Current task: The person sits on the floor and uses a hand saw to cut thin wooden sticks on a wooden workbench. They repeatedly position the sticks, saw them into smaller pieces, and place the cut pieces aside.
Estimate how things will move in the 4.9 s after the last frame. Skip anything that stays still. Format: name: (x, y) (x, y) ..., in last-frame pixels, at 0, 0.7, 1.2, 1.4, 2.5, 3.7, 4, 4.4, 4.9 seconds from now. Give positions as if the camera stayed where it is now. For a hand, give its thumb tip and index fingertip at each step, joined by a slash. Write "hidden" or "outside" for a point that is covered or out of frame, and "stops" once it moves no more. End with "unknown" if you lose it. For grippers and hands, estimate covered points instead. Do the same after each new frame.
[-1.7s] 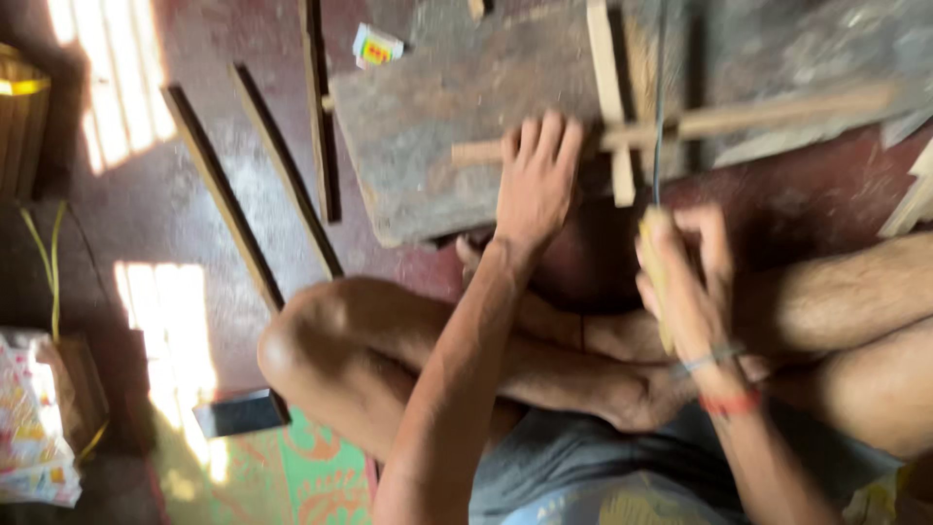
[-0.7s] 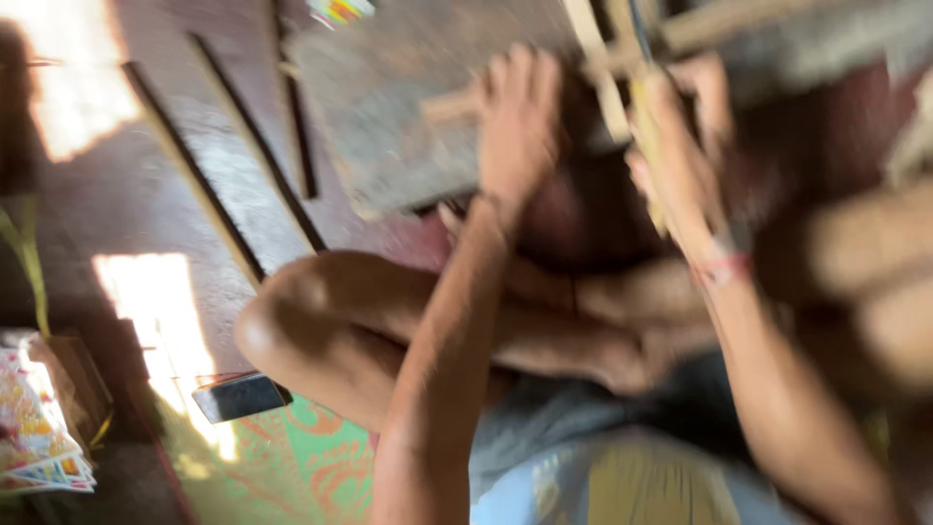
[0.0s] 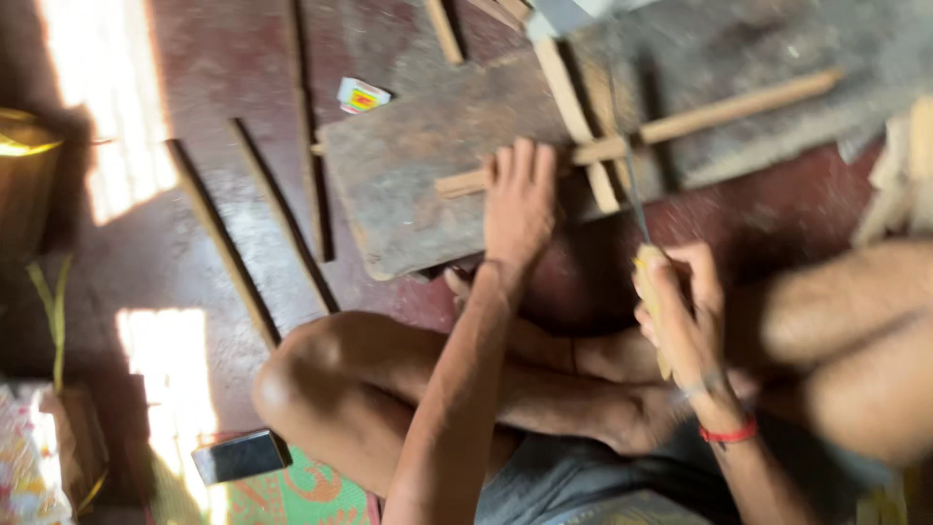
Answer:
hand saw with yellow handle: (647, 248) (634, 161) (649, 198) (661, 251) (651, 232) (662, 255) (665, 254) (660, 269) (649, 286)
long thin wooden stick: (641, 136) (624, 114) (657, 136) (660, 147) (658, 104) (658, 151) (654, 142) (629, 165) (627, 185)
short brown wooden stick: (519, 166) (512, 149) (527, 162) (529, 172) (519, 139) (433, 151) stops
pale flat wooden strip: (576, 124) (576, 124) (576, 124) (576, 124) (576, 124) (576, 124) (576, 124) (563, 152) (538, 162)
left hand: (540, 179)/(544, 140) (548, 190)/(552, 158) (539, 175)/(543, 145) (545, 179)/(546, 139) (543, 131)/(542, 76) (610, 213)/(549, 153) (624, 220)/(589, 134) (607, 227)/(568, 145) (572, 222)/(532, 174)
right hand: (648, 224)/(648, 231) (644, 184)/(647, 194) (649, 180)/(649, 190) (647, 193)/(647, 207) (645, 201)/(657, 216) (669, 275)/(672, 267) (673, 278)/(675, 267) (669, 288)/(668, 282) (658, 301)/(654, 296)

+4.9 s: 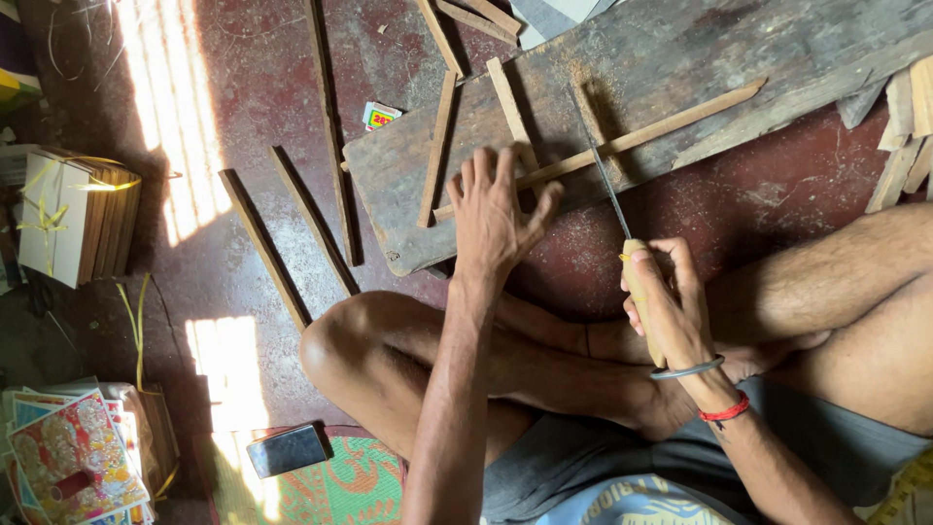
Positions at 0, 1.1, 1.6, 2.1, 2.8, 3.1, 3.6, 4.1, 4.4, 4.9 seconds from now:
hand saw with yellow handle: (630, 241) (607, 205) (574, 130) (574, 198) (601, 171) (603, 181) (581, 174) (569, 103) (577, 111) (593, 146)
long thin wooden stick: (602, 150) (603, 131) (605, 118) (602, 125) (602, 116) (603, 122) (602, 112) (592, 104) (599, 109) (618, 125)
pale flat wooden strip: (519, 133) (506, 120) (508, 107) (522, 104) stops
left hand: (555, 188)/(518, 148) (514, 140)/(512, 145) (524, 145)/(518, 155) (520, 126)/(516, 128) (528, 128)/(518, 130) (517, 126)/(514, 134) (516, 118)/(510, 123) (528, 129)/(525, 140) (525, 134)/(524, 150) (534, 134)/(522, 144)
right hand: (638, 252)/(637, 251) (616, 217)/(619, 205) (588, 171)/(600, 180) (568, 185)/(579, 190) (615, 180)/(620, 189) (609, 188)/(614, 192) (578, 159)/(585, 158) (593, 141)/(604, 149) (600, 151)/(611, 163) (597, 151)/(603, 162)

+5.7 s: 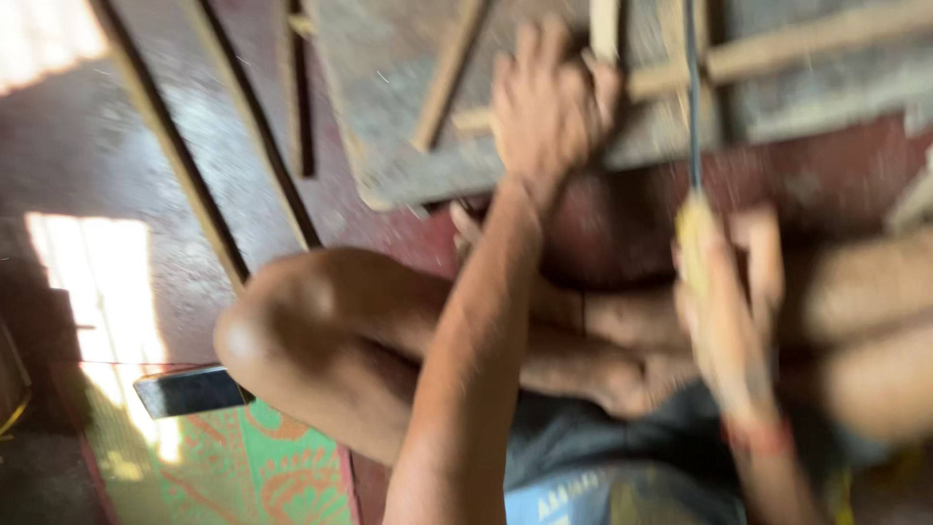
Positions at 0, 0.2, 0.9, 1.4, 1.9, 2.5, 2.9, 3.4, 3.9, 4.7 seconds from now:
hand saw with yellow handle: (695, 194) (690, 71) (698, 175) (695, 221) (719, 152) (705, 180) (749, 170) (718, 242) (695, 133) (661, 66)
long thin wooden stick: (707, 67) (697, 50) (705, 94) (704, 85) (697, 47) (702, 69) (752, 87) (711, 94) (643, 58) (632, 53)
left hand: (602, 50)/(574, 57) (609, 62)/(589, 74) (595, 68)/(571, 83) (593, 83)/(569, 80) (603, 61)/(573, 69) (602, 72)/(577, 85) (625, 68)/(610, 68) (605, 63)/(588, 55) (569, 67)/(559, 93) (554, 52)/(527, 87)
right hand: (701, 195)/(704, 181) (713, 151)/(709, 165) (702, 134)/(700, 144) (742, 131)/(730, 158) (754, 183)/(740, 196) (731, 196)/(721, 179) (753, 175)/(746, 150) (730, 138)/(725, 150) (697, 201)/(709, 169) (690, 264)/(683, 245)

